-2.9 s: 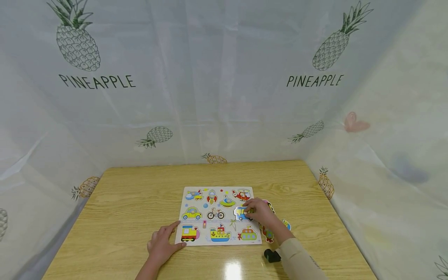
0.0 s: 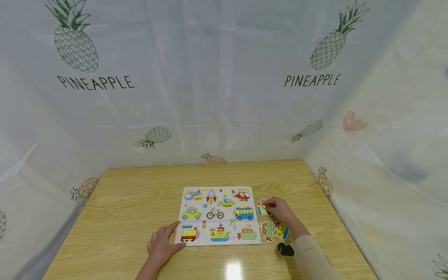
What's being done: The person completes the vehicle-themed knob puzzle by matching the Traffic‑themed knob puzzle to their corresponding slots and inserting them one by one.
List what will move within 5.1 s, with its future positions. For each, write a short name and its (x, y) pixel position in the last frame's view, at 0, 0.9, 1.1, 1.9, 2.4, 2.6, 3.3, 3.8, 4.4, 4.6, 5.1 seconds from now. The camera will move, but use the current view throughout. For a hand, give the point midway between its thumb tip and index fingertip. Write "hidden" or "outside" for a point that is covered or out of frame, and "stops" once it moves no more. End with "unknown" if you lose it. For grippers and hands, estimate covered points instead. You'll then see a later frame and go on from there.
yellow and red train puzzle piece: (265, 207) (264, 206) (260, 207) (232, 220) (212, 226) (203, 230) (187, 232) stops
right hand: (267, 209) (268, 209) (264, 210) (235, 224) (214, 231) (204, 235) (188, 238) stops

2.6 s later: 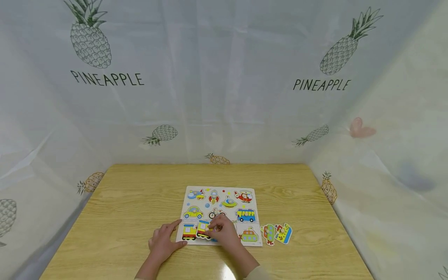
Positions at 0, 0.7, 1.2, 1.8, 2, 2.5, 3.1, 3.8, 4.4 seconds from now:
yellow and red train puzzle piece: (205, 229) (190, 231) stops
right hand: (206, 234) (190, 237) (189, 236) (189, 236) (189, 237) (189, 237) (221, 239) (256, 239) (281, 233)

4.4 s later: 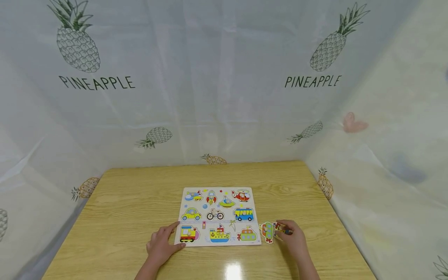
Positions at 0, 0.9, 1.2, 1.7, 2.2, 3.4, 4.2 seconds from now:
yellow and blue ship puzzle piece: (281, 229) (280, 230) (281, 231) (276, 229) (266, 231) (222, 237) (219, 234)
right hand: (279, 230) (284, 232) (285, 232) (283, 231) (268, 235) (223, 239) (218, 238)

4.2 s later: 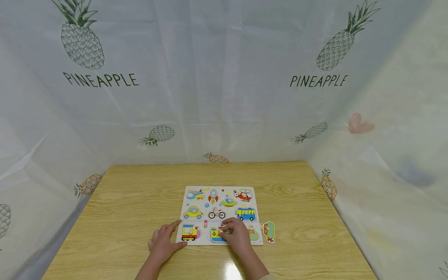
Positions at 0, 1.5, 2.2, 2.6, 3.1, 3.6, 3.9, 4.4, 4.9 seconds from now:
green and orange submarine puzzle piece: (269, 231) (269, 231) (269, 231) (269, 231) (269, 232) (269, 232) (270, 233) (266, 232) (251, 234)
right hand: (220, 237) (222, 234) (254, 230) (267, 231) (269, 234) (269, 234) (270, 235) (269, 234) (255, 238)

